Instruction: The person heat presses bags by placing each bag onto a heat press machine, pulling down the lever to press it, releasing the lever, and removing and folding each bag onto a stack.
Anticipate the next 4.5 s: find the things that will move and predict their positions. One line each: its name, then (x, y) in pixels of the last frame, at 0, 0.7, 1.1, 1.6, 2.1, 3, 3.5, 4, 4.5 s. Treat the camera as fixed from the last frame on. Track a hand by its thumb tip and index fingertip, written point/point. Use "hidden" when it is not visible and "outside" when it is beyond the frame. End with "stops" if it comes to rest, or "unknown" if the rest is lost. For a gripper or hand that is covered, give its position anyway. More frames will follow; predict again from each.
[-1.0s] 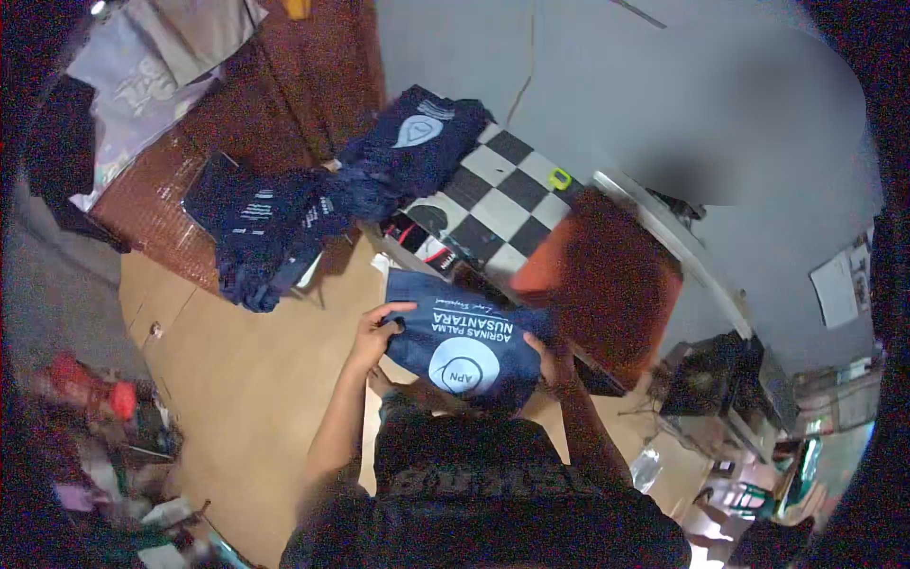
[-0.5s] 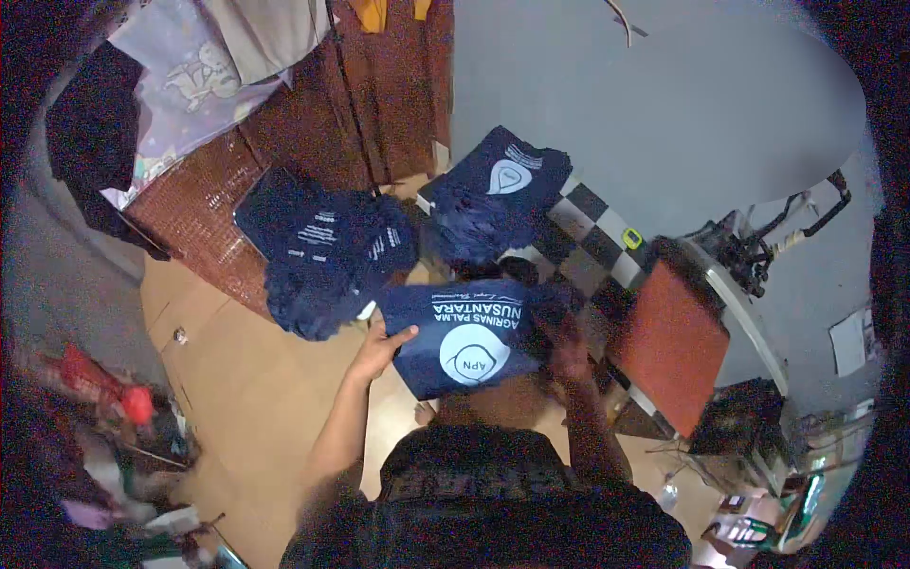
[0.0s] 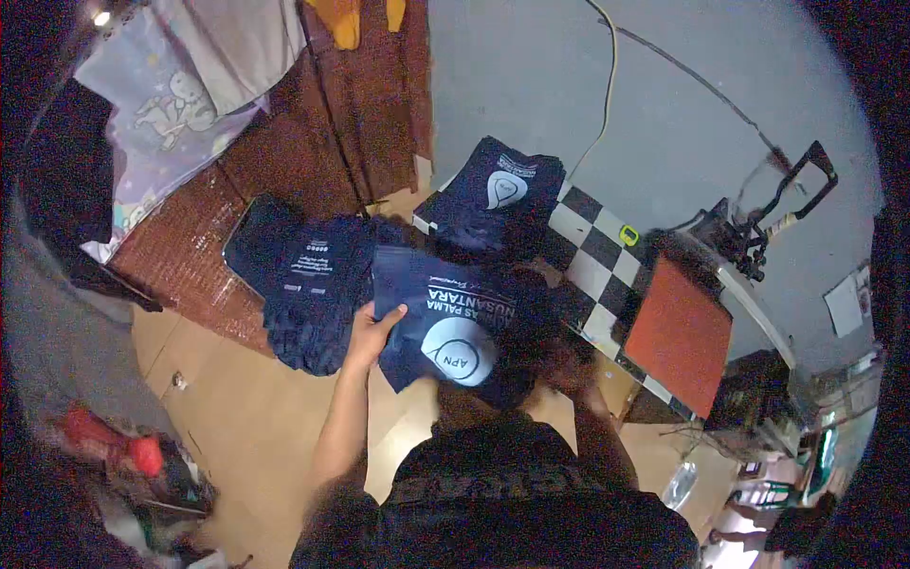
navy bag with white APN logo: (459, 339) (521, 231) (527, 184) (512, 208) (511, 179) (505, 193) (507, 191) (505, 191) (504, 175)
left hand: (404, 310)/(404, 303) (468, 187)/(466, 171) (483, 153)/(481, 146) (458, 209)/(455, 200) (459, 161)/(459, 154) (459, 205)/(453, 190) (459, 201)/(454, 181) (455, 199)/(456, 184) (495, 207)/(495, 198)
right hand: (552, 347)/(547, 326) (580, 270)/(577, 253) (580, 196)/(582, 184) (542, 230)/(550, 228) (548, 192)/(557, 180) (535, 224)/(543, 211) (534, 231)/(545, 225) (538, 234)/(546, 238) (519, 206)/(523, 203)

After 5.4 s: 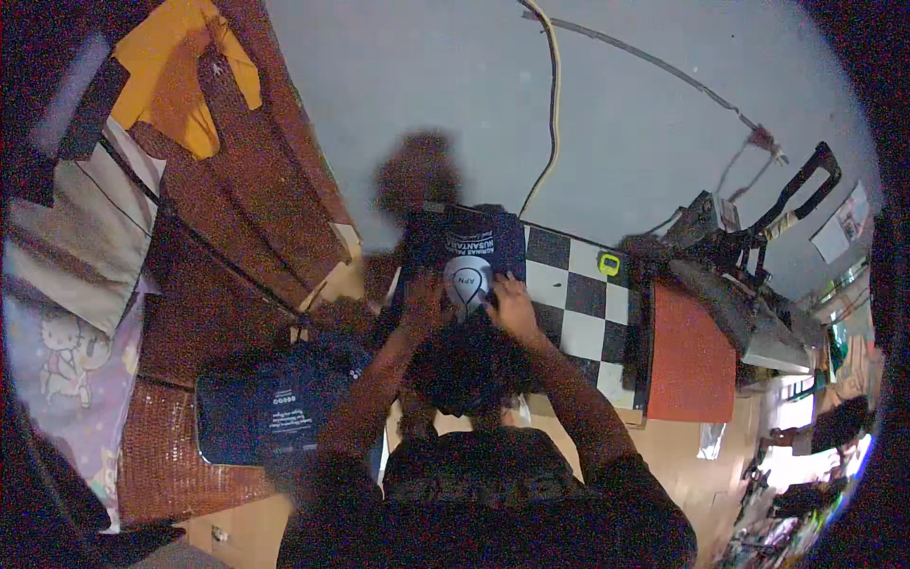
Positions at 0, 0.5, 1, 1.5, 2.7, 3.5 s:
left hand: (458, 307)/(444, 278) (439, 307)/(417, 275) (446, 310)/(424, 279) (449, 312)/(425, 280) (439, 305)/(415, 275) (438, 311)/(415, 282)
right hand: (486, 307)/(494, 279) (485, 302)/(500, 271) (492, 295)/(506, 265) (487, 268)/(498, 236) (497, 284)/(512, 254) (493, 287)/(500, 257)

